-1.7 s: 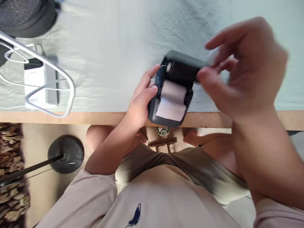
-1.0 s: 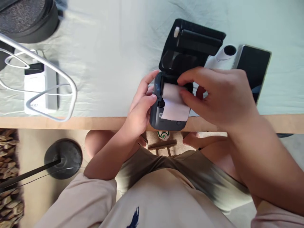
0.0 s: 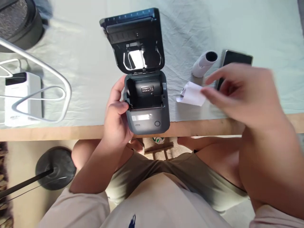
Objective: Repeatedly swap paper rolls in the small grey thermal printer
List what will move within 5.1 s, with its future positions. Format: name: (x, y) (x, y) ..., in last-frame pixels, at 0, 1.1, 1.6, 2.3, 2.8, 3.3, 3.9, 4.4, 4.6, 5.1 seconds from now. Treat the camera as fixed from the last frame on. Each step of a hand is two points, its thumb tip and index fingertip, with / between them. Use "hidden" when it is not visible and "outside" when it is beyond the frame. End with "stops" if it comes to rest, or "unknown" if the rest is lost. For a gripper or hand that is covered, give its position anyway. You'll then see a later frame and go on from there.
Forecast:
small grey thermal printer: (147, 104) (149, 105) (151, 106) (155, 106) (154, 106) stops
white paper roll with wide core: (204, 64) (216, 46) (206, 47) (160, 90) (150, 109) (159, 108) (154, 129) stops
left hand: (126, 94)/(132, 77) (130, 99)/(131, 79) (132, 98)/(133, 78) (142, 99)/(137, 76) (139, 99)/(137, 78) (157, 119)/(143, 76) (150, 109)/(140, 82) (132, 92)/(140, 79) (128, 88)/(140, 80) (131, 87)/(140, 78)
right hand: (198, 90)/(205, 87) (211, 47)/(194, 49) (206, 47)/(192, 48) (172, 92)/(160, 88) (152, 118)/(160, 121) (180, 90)/(189, 33) (148, 112)/(144, 94) (160, 109)/(153, 90) (159, 114)/(151, 93) (158, 115)/(151, 90)

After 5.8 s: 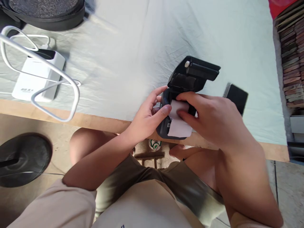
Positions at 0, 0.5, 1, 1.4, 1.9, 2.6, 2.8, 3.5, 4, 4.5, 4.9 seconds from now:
white paper roll with narrow core: (205, 110) (205, 110) (205, 110) (204, 110) (210, 106) (223, 99) (227, 94) (181, 107) (180, 113) (181, 117) (178, 131)
white paper roll with wide core: (180, 113) (260, 88) (216, 89) (223, 93) stops
left hand: (174, 105)/(168, 88) (175, 107)/(167, 89) (174, 103)/(168, 87) (173, 104)/(169, 88) (172, 104)/(168, 88) (172, 104)/(169, 88) (173, 104)/(168, 88) (174, 106)/(169, 88) (177, 113)/(169, 89) (178, 124)/(170, 88) (176, 120)/(168, 89)
right hand: (182, 110)/(176, 102) (261, 80)/(238, 80) (207, 96)/(218, 83) (200, 111)/(200, 102) unknown

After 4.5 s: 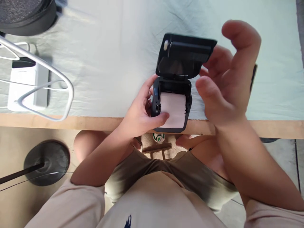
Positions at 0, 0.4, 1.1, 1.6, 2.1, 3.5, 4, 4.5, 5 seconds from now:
white paper roll with narrow core: (173, 105) (171, 121) (170, 117) (174, 100) (172, 101) (201, 93) stops
white paper roll with wide core: (222, 69) (222, 69) (222, 69) (222, 69) (222, 69) (218, 64) (187, 88) (171, 103) (173, 106)
left hand: (172, 114)/(160, 75) (167, 109)/(157, 76) (151, 83)/(152, 72) (159, 95)/(158, 72) (160, 101)/(156, 73) (161, 98)/(158, 73) (161, 98)/(155, 73) (157, 98)/(155, 73) (167, 118)/(159, 73)
right hand: (196, 77)/(209, 35) (167, 103)/(164, 79) (174, 110)/(169, 80) (199, 71)/(213, 76) (175, 95)/(174, 90) (207, 73)/(213, 58) (182, 100)/(171, 66) (163, 115)/(170, 109) (207, 77)/(206, 40)

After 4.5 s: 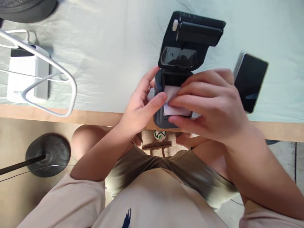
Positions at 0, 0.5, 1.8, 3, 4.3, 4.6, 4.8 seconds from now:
white paper roll with wide core: (176, 99) (179, 103) (179, 118) (183, 98) (241, 60) (227, 73) (240, 65)
left hand: (162, 94)/(160, 67) (171, 115)/(165, 68) (156, 92)/(161, 71) (170, 99)/(160, 68) (164, 93)/(156, 68) stops
right hand: (168, 112)/(175, 106) (220, 72)/(222, 30) (189, 102)/(186, 75) (212, 63)/(201, 64) (224, 75)/(235, 53) (208, 91)/(216, 69) (198, 98)/(200, 82)

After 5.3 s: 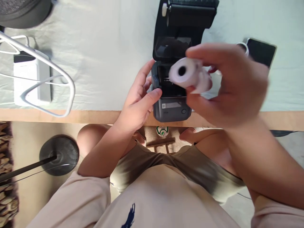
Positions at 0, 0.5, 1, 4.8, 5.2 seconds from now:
small grey thermal printer: (171, 93) (173, 94) (173, 94) (179, 91) (171, 89)
white paper roll with narrow core: (189, 75) (174, 79) (171, 84) (178, 117) (170, 111)
right hand: (196, 90)/(183, 58) (183, 79)/(181, 79) (187, 79)/(181, 79) (181, 87)/(178, 55) (174, 80)/(173, 48)

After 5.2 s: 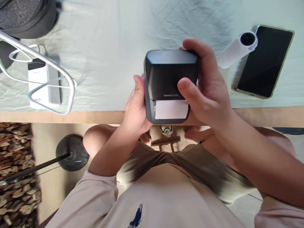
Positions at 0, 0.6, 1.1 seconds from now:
small grey thermal printer: (171, 87) (174, 90) (175, 93)
white paper roll with narrow core: (171, 110) (176, 86) (182, 91)
left hand: (135, 64)/(165, 66) (153, 72)/(173, 76) (158, 74)/(172, 78)
right hand: (171, 77)/(171, 44) (222, 36)/(227, 53) (185, 93)/(180, 74)

